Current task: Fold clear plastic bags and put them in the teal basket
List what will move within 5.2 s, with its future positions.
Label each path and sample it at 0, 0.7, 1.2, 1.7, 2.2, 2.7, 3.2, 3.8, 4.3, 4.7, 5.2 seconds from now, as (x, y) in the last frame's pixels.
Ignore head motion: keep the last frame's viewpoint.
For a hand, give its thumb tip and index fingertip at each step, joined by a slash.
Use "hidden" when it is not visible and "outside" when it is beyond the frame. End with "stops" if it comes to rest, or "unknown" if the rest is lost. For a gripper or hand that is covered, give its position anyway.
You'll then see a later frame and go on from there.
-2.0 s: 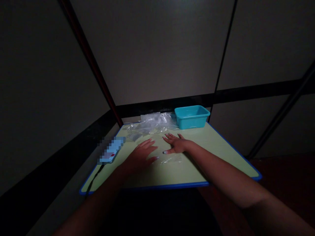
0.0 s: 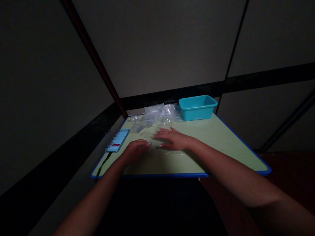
left hand: (149, 144)/(151, 147) (146, 146)/(149, 138) (152, 167)/(157, 151) (154, 170)/(159, 154) (157, 155)/(156, 144) (152, 151)/(151, 141) (159, 122)/(156, 123) (154, 124)/(153, 125) (153, 132)/(151, 132) (153, 136)/(152, 137) (161, 141)/(161, 132)
right hand: (160, 147)/(153, 136) (167, 153)/(154, 154) (165, 152)/(158, 153) (162, 147)/(157, 144) (164, 145)/(160, 134) (164, 145)/(161, 133) (166, 144)/(168, 129) (165, 146)/(167, 129) (164, 144)/(166, 127) (163, 147)/(160, 133) (164, 148)/(160, 133)

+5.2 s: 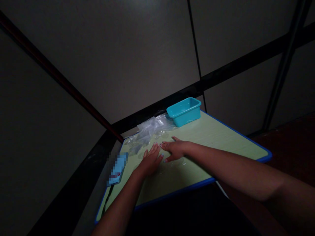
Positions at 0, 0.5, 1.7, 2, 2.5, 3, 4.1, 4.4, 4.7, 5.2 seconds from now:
left hand: (161, 156)/(160, 146) (161, 157)/(161, 148) (160, 159)/(161, 150) (160, 160)/(161, 150) (159, 160)/(160, 151) (158, 158)/(158, 149) (162, 152)/(159, 145) (156, 154)/(154, 147) (148, 151)/(149, 144) (146, 150)/(147, 147)
right hand: (166, 163)/(159, 147) (168, 154)/(167, 140) (170, 152)/(169, 136) (171, 152)/(169, 135) (167, 157)/(164, 143) (170, 156)/(170, 139) (170, 157)/(171, 138) (171, 157)/(171, 139) (168, 146)/(168, 135) (171, 138)/(174, 136)

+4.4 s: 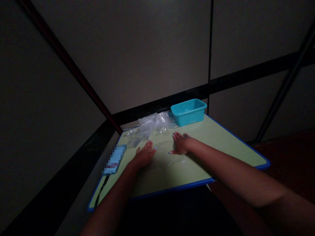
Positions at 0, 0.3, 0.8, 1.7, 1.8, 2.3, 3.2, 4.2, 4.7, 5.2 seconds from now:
clear plastic bag: (161, 155) (160, 154) (161, 153) (160, 154) (160, 154) (159, 153) (159, 154) (156, 152) stops
left hand: (155, 149)/(153, 143) (148, 146)/(148, 139) (145, 144)/(147, 142) (146, 147)/(145, 144) (149, 149)/(146, 143) (151, 152)/(146, 141) (147, 146)/(146, 142) (154, 163)/(156, 148) (157, 167)/(160, 151) (148, 163)/(156, 154)
right hand: (170, 154)/(171, 136) (168, 143)/(169, 132) (172, 135)/(174, 135) (170, 137)/(173, 136) (167, 141)/(169, 138) (175, 184)/(158, 175) (174, 182)/(158, 177) (165, 172)/(156, 171) (158, 160)/(171, 161) (158, 155)/(171, 157)

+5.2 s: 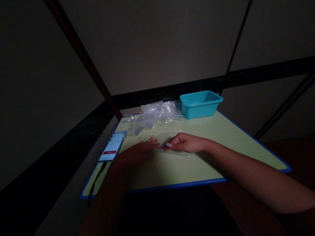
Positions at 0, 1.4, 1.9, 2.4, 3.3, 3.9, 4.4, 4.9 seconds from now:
left hand: (151, 154)/(160, 145) (153, 157)/(161, 150) (152, 159)/(159, 151) (152, 156)/(158, 150) (151, 148)/(155, 144) (152, 151)/(155, 152) (151, 145)/(151, 147) (151, 145)/(150, 148)
right hand: (168, 147)/(180, 151) (168, 154)/(181, 155) (170, 167)/(165, 167) (169, 159)/(164, 158) (183, 147)/(182, 146) (185, 144)/(185, 145) (181, 140)/(180, 143) (183, 143)/(183, 144)

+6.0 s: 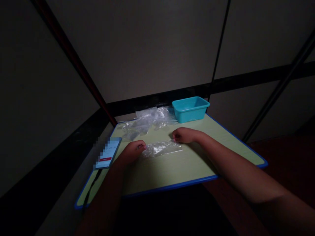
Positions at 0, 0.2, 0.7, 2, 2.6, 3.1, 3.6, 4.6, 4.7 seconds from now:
left hand: (146, 147)/(145, 150) (146, 146)/(145, 150) (146, 145)/(146, 148) (146, 144)/(146, 148) (146, 144)/(147, 148) (144, 143)/(144, 145) (145, 157)/(141, 153) (126, 162)/(125, 164) (125, 161)/(123, 164)
right hand: (175, 140)/(176, 142) (174, 139)/(176, 140) (174, 139)/(176, 140) (175, 138)/(177, 136) (174, 137)/(180, 134) (175, 137)/(183, 133) unknown

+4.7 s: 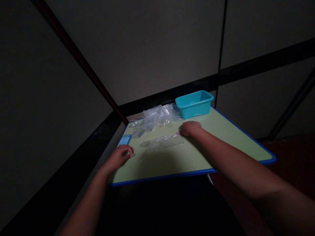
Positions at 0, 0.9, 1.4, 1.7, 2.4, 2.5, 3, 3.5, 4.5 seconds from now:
left hand: (133, 154)/(132, 156) (148, 152)/(145, 149) (140, 153)/(142, 153) (135, 153)/(139, 152) (132, 148)/(138, 144) (139, 148)/(143, 142) (179, 143)/(176, 134) (174, 144)/(170, 135) (169, 146)/(167, 139)
right hand: (180, 134)/(185, 128) (179, 134)/(185, 128) (179, 134)/(185, 128) (179, 134)/(185, 128) (179, 133)/(184, 128) (179, 134)/(184, 128) (179, 133)/(185, 129) (179, 134)/(185, 129) (165, 141)/(162, 133)

